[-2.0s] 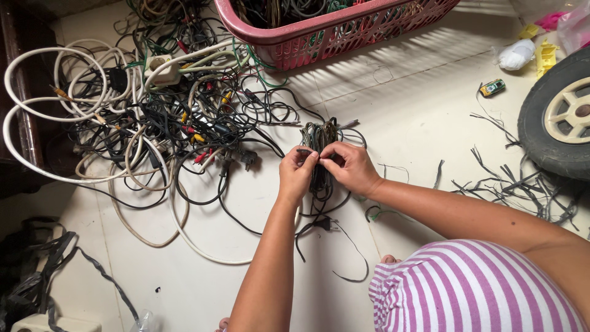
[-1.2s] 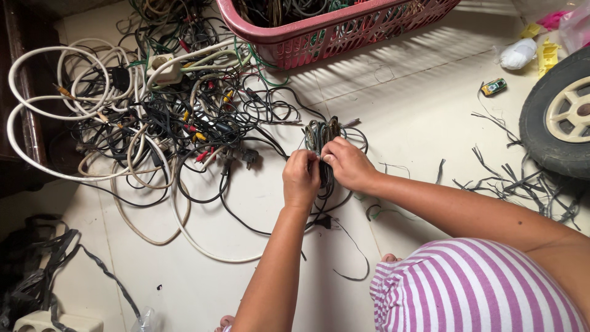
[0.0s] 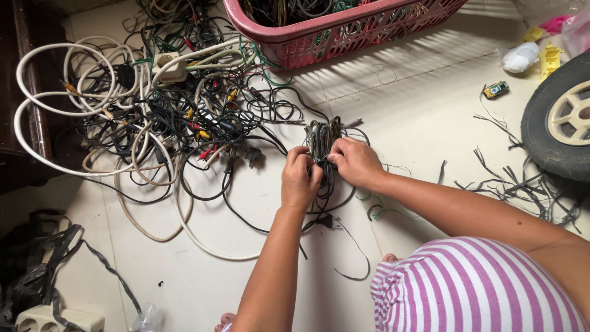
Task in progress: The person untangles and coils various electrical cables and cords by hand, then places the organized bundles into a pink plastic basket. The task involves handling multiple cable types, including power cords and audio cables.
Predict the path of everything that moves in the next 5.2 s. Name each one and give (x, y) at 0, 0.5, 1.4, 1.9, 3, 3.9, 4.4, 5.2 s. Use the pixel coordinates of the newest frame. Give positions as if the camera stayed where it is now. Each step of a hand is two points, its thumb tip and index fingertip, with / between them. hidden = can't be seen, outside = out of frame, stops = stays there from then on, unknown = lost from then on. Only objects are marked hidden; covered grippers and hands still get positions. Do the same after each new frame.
large bundle of grey-brown cables: (322, 158) (319, 130) outside outside outside stops
thin pale lilac-white cable: hidden hidden (314, 126) (314, 126) (314, 126) (307, 145) (318, 161) (330, 153)
left hand: (315, 164)/(312, 162) (309, 140)/(306, 143) outside (279, 10)/outside (294, 68)/(291, 63) (308, 157)/(298, 149) (313, 167)/(307, 166) (326, 157)/(323, 158)
right hand: (331, 156)/(336, 156) (332, 134)/(332, 140) outside (273, 3)/outside (343, 118)/(345, 111) (354, 136)/(353, 131) (349, 139)/(348, 135) (351, 162)/(326, 149)

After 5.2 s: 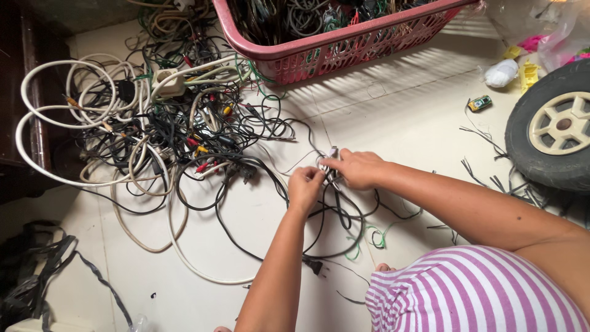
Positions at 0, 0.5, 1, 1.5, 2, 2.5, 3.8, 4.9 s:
thin pale lilac-white cable: (326, 168) (304, 117) (313, 121) (316, 115) (344, 116) (334, 121) (285, 109) (302, 133)
black power cord with plug: (339, 210) (325, 182) stops
left hand: (322, 172)/(320, 173) (287, 126)/(291, 127) (294, 121)/(299, 124) (316, 137)/(314, 139) (279, 149)/(274, 160) (337, 142)/(331, 133) (284, 116)/(298, 128) (286, 123)/(295, 122)
right hand: (347, 177)/(322, 164) (335, 158)/(333, 153) (333, 126)/(331, 118) (349, 87)/(352, 94) (398, 70)/(403, 78) (354, 76)/(359, 83) (330, 136)/(331, 146) (317, 142)/(313, 166)

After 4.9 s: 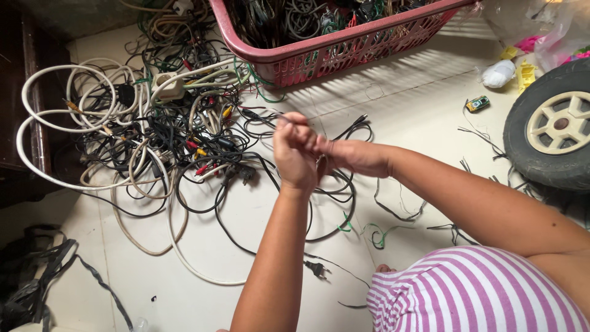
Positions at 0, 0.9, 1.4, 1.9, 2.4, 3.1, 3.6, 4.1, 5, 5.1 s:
thin pale lilac-white cable: (304, 134) (330, 138) (283, 135) (339, 141) (266, 126) (279, 130) (315, 139) (326, 138) (373, 150) (373, 150)
left hand: (288, 124)/(297, 123) (336, 137)/(340, 160) (278, 111)/(283, 141) (355, 141)/(347, 145) (268, 110)/(288, 139) (301, 117)/(294, 139) (341, 146)/(331, 153) (357, 149)/(344, 150) (380, 168)/(376, 162) (378, 170)/(374, 170)
right hand: (319, 144)/(314, 167) (331, 123)/(329, 123) (352, 163)/(357, 161) (346, 107)/(349, 104) (353, 147)/(352, 173) (350, 153)/(351, 160) (338, 144)/(335, 149) (355, 146)/(353, 150) (354, 149)/(359, 143) (357, 146)/(363, 142)

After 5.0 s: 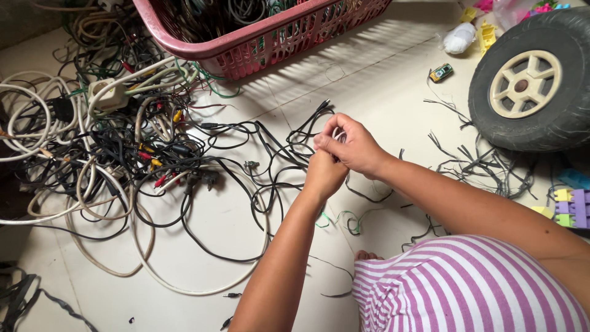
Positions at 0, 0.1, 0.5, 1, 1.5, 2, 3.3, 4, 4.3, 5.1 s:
thin pale lilac-white cable: (338, 136) (338, 137) (300, 143) (304, 147) (303, 145) (269, 136) (262, 141) (133, 158) (230, 133) (298, 134)
dark grey tie strip: (372, 200) (372, 200) (372, 200) (369, 191) (340, 165) (292, 137) (280, 150) hidden hidden (302, 146)
thin green wire tie: (351, 222) (351, 222) (351, 222) (339, 210) (323, 196) (309, 194) (297, 213) stops
left hand: (348, 154)/(343, 148) (347, 156)/(344, 156) (311, 150)/(311, 158) (318, 151)/(315, 164) (321, 147)/(320, 161) (294, 131)/(296, 133) (277, 144)/(274, 151) (152, 139)/(164, 155) (244, 127)/(250, 133) (312, 151)/(302, 148)
right hand: (317, 140)/(323, 132) (320, 135)/(327, 130) (340, 187)/(339, 181) (342, 169)/(348, 157) (333, 159)/(334, 159) (303, 141)/(304, 144) (298, 144)/(298, 152) (347, 193)/(351, 196) (303, 148)/(303, 136) (314, 130)/(315, 134)

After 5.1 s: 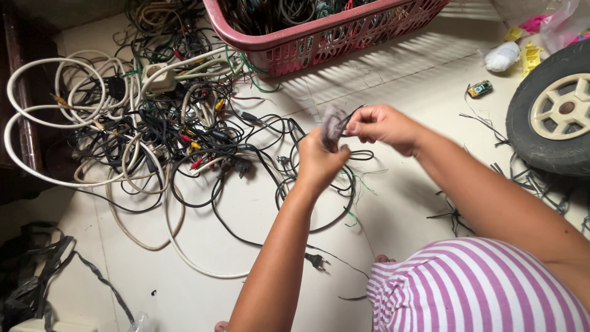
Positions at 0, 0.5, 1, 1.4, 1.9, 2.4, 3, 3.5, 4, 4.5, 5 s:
thin pale lilac-white cable: (331, 131) (362, 151) (323, 133) (320, 128) (318, 127) (315, 131) (315, 127) (306, 121) (356, 173) (337, 139) (332, 139)
dark grey tie strip: (339, 138) (350, 152) (331, 133) (328, 132) (326, 133) (338, 131) (339, 135) (330, 136) (352, 157) (333, 145) hidden
left hand: (343, 148)/(333, 145) (354, 167)/(351, 156) (322, 128)/(329, 141) (317, 119)/(323, 133) (310, 118)/(325, 133) (306, 118)/(318, 136) (310, 117)/(324, 128) (313, 118)/(316, 125) (367, 179)/(342, 194) (349, 172)/(336, 162) (338, 156)/(340, 155)
right hand: (348, 128)/(348, 132) (350, 139)/(354, 143) (338, 125)/(339, 131) (334, 135)/(335, 139) (335, 136)/(329, 141) (341, 125)/(336, 118) (337, 127)/(334, 126) (343, 134)/(342, 144) (346, 145)/(349, 145) (343, 141)/(341, 137) (340, 142)/(337, 137)

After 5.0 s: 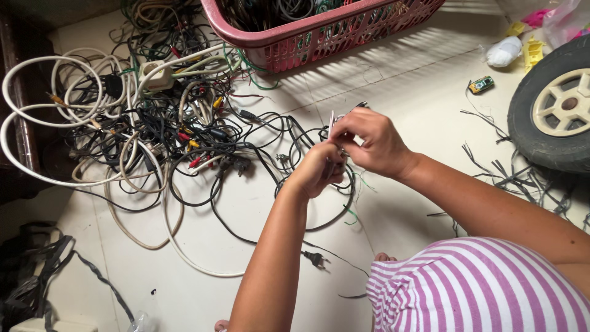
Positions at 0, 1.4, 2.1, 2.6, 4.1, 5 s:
thin pale lilac-white cable: (332, 138) (329, 126) (327, 121) (336, 117) (337, 125) (332, 136)
left hand: (338, 154)/(340, 154) (323, 123)/(339, 127) (333, 129)/(336, 121) (330, 127)/(322, 120) (333, 134)/(327, 128) (332, 128)/(325, 130)
right hand: (340, 141)/(336, 136) (339, 127)/(345, 122) (339, 127)/(336, 121) (342, 125)/(339, 124) (346, 125)/(359, 122) (349, 120)/(365, 108)

